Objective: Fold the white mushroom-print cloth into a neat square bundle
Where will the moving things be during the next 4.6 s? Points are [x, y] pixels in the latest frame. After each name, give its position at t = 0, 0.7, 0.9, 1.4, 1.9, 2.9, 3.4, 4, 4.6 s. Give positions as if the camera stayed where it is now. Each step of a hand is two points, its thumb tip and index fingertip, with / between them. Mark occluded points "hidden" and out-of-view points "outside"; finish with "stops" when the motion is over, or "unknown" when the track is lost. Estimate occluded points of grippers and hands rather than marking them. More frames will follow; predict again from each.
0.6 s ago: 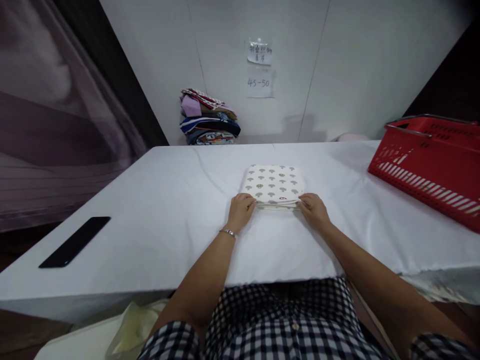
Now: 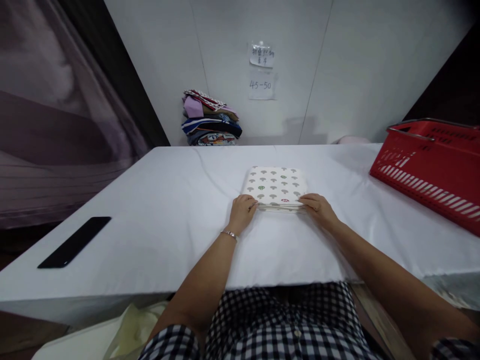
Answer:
left hand: [256, 204]/[259, 203] [257, 205]/[260, 203] [258, 204]/[259, 203] [254, 201]/[255, 204] [252, 202]/[250, 198] [264, 211]/[263, 206] [265, 211]/[265, 209] [263, 212]/[262, 212] [263, 212]/[261, 211]
right hand: [303, 203]/[297, 201] [300, 213]/[295, 204] [288, 210]/[283, 203] [286, 207]/[281, 202] [296, 209]/[290, 199] [295, 206]/[291, 197] [294, 206]/[291, 197] [297, 205]/[295, 192] [311, 194]/[316, 192]

